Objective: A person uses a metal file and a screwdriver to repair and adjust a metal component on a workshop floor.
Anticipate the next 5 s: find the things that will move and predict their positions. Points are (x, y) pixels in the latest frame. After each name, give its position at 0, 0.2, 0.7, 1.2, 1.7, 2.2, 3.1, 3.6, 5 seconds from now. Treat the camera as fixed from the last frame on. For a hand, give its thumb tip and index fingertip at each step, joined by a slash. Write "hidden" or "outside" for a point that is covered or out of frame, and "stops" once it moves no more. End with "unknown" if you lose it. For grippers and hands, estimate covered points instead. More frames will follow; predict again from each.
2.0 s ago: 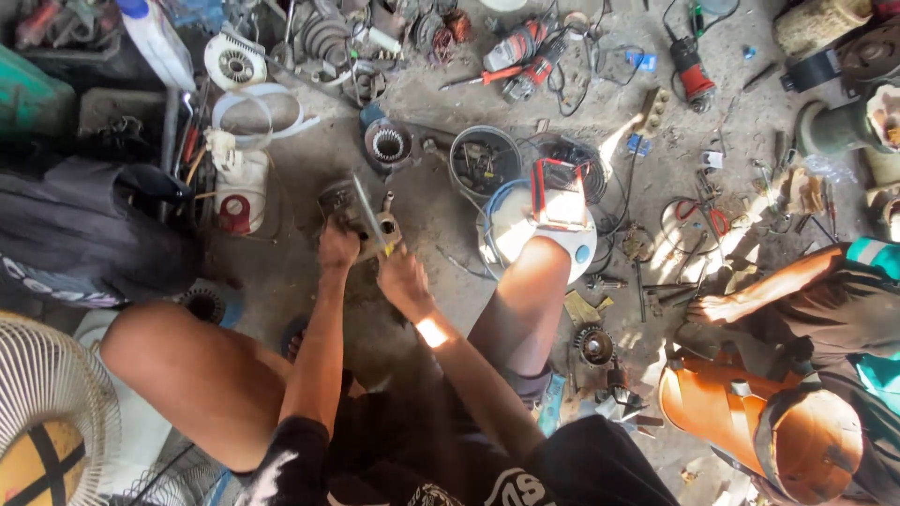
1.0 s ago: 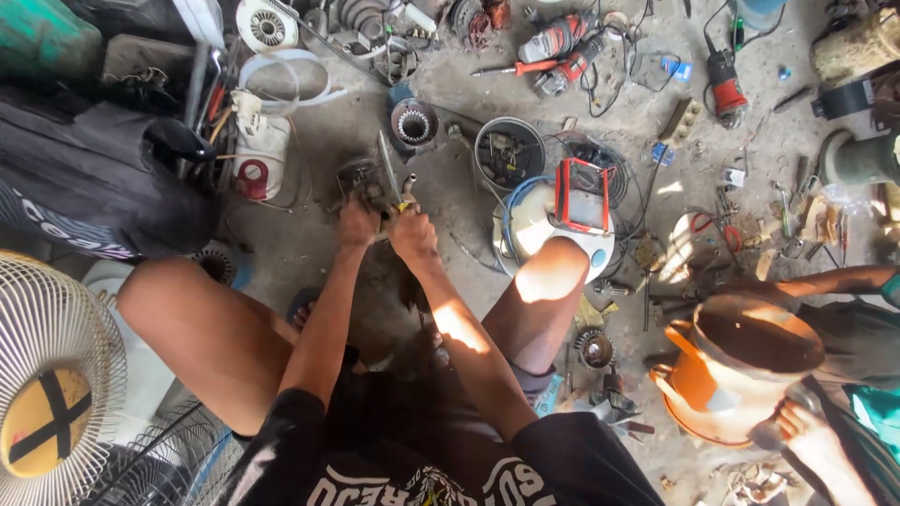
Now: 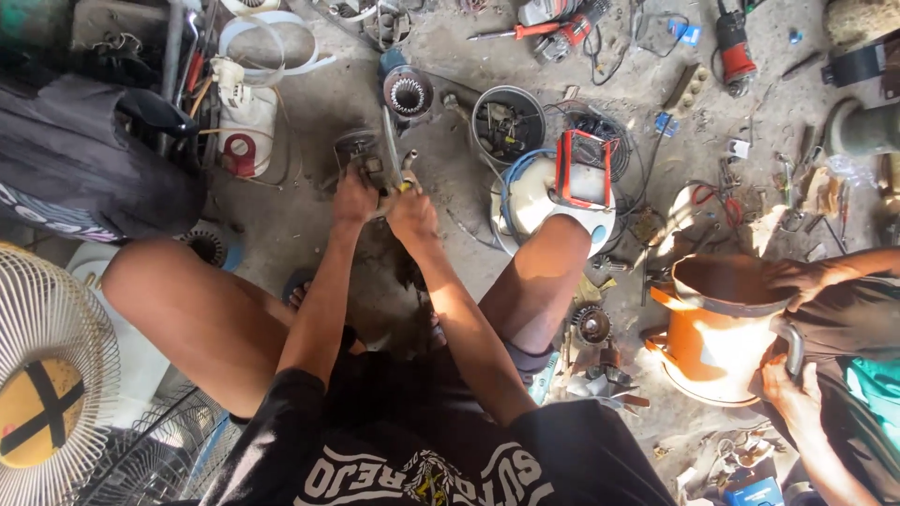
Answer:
metal file with yellow handle: (394, 153) (395, 157) (393, 150) (399, 162) (403, 174) (401, 190) (401, 172) stops
right hand: (395, 191)/(415, 201) (399, 200)/(415, 207) (393, 194)/(412, 200) (398, 198)/(416, 207) (402, 211)/(417, 220) (402, 221)/(421, 230) (403, 212)/(421, 219) (401, 206)/(420, 210) (401, 203)/(423, 208)

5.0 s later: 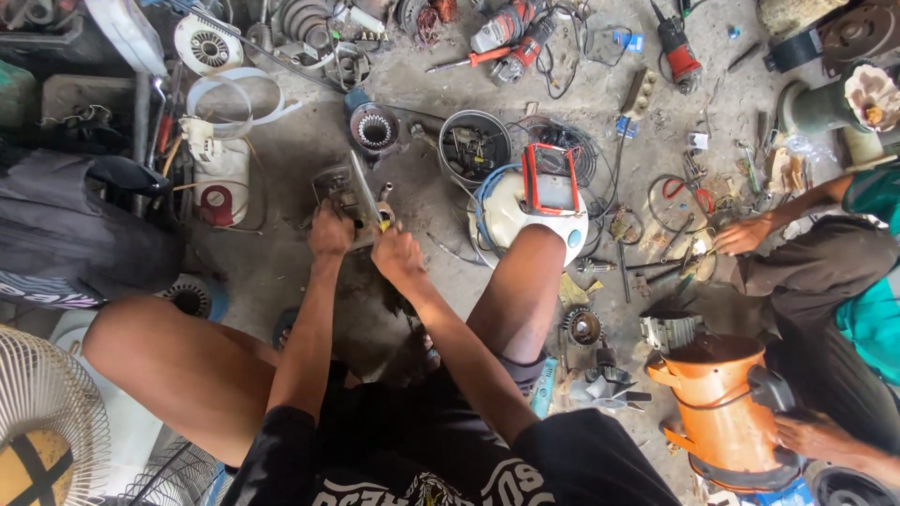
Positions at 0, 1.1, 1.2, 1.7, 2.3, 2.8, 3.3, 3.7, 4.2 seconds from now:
metal file with yellow handle: (367, 194) (365, 201) (374, 184) (420, 249) (412, 227) (411, 257) stops
metal pump housing with ports: (350, 205) (351, 202) (348, 210) (360, 206) (343, 213) (336, 218) (341, 217) (339, 219) (332, 218)
left hand: (337, 205)/(337, 212) (338, 200)/(338, 203) (338, 201)/(339, 203) (334, 208)/(337, 208) (328, 222)/(330, 224) stops
right hand: (375, 229)/(397, 232) (388, 237)/(407, 236) (393, 225)/(407, 215) (424, 279)/(436, 286) (415, 229)/(426, 226) (376, 210)/(381, 211) (379, 183)/(390, 191) (376, 212)/(394, 215) (367, 205)/(372, 204)

